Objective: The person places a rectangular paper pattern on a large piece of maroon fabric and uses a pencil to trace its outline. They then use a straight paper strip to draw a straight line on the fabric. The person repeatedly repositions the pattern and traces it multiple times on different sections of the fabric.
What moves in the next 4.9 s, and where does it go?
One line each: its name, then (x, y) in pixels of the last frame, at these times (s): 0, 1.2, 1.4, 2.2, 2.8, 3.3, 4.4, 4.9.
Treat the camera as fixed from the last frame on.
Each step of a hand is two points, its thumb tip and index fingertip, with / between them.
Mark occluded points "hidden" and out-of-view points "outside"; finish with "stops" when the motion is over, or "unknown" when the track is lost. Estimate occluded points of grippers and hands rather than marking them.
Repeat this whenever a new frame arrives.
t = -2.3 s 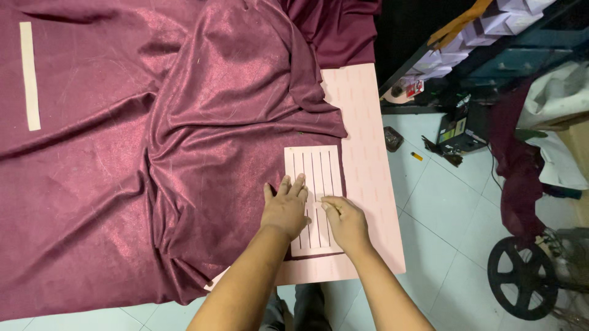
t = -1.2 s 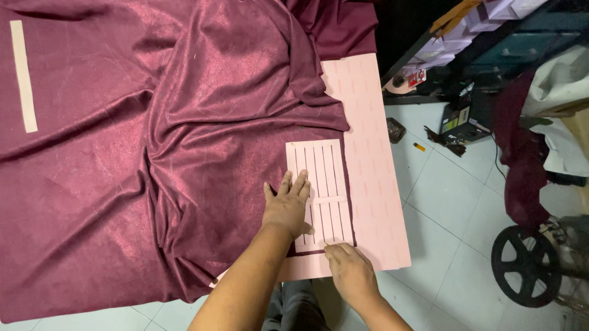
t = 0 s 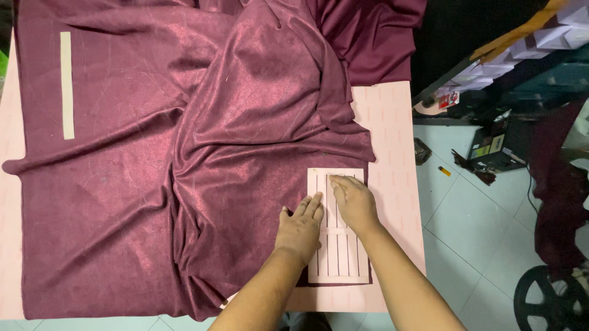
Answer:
thin yellow pencil: hidden hidden (328, 232) (326, 236) (325, 239) hidden hidden (319, 182)
left hand: (317, 246)/(321, 205) (315, 241)/(319, 204) (316, 240)/(320, 203) (318, 258)/(316, 205) (311, 256)/(314, 210) (304, 248)/(312, 210) (302, 238)/(312, 210) (301, 243)/(312, 212)
right hand: (335, 184)/(331, 177) (331, 198)/(327, 195) (333, 236)/(329, 228) (334, 246)/(331, 243) (333, 248)/(329, 241) (323, 281)/(321, 276) (322, 201)/(321, 198) (321, 185)/(319, 183)

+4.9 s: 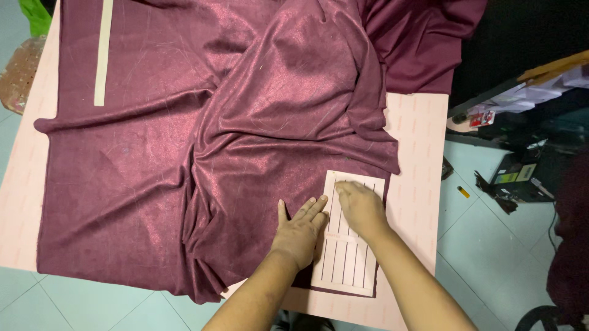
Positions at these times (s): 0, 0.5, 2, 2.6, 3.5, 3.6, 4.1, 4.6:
pink slotted paper pattern: (350, 234) (350, 234) (425, 268) (445, 253) (414, 228) (405, 226) (408, 228) (373, 270)
thin yellow pencil: (338, 186) (341, 218) (467, 282) (483, 263) (447, 231) (444, 229) (420, 206) (414, 153)
large maroon fabric: (228, 138) (228, 138) (235, 134) (238, 140) (235, 153) (240, 155) (232, 155) (227, 153)
left hand: (310, 245)/(325, 215) (309, 247)/(323, 216) (287, 274)/(298, 262) (257, 293)/(261, 281) (278, 314)/(274, 304) (288, 313)/(288, 303) (277, 321)/(278, 310) (295, 319)/(296, 318)
right hand: (339, 189)/(337, 187) (346, 223)/(340, 219) (448, 274)/(446, 269) (463, 260)/(458, 253) (426, 233)/(425, 226) (425, 231)/(425, 222) (415, 203)/(407, 201) (411, 148)/(404, 145)

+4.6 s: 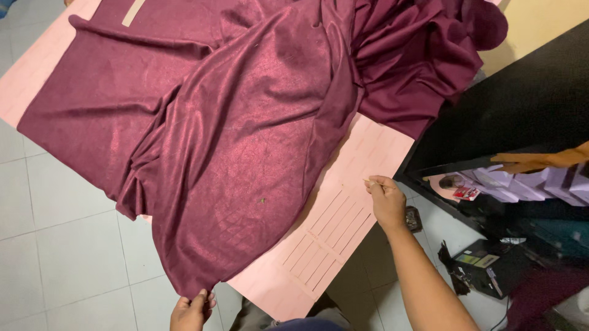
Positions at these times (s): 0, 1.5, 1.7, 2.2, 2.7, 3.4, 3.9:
thin yellow pencil: (372, 181) (374, 106) (356, 64) (434, 124) (417, 66) (418, 66) (371, 106)
large maroon fabric: (216, 112) (234, 101) (227, 101) (255, 112) (254, 111) (254, 92) (240, 95)
left hand: (207, 278)/(210, 280) (203, 273)/(208, 271) (189, 286)/(193, 282) (176, 303)/(181, 303) (187, 185)/(150, 179) (102, 193)/(89, 202) (250, 226)/(228, 214)
right hand: (370, 175)/(367, 171) (354, 96)/(362, 87) (338, 63)/(341, 57) (415, 125)/(417, 126) (397, 62)/(405, 61) (402, 72)/(406, 84) (352, 118)/(363, 127)

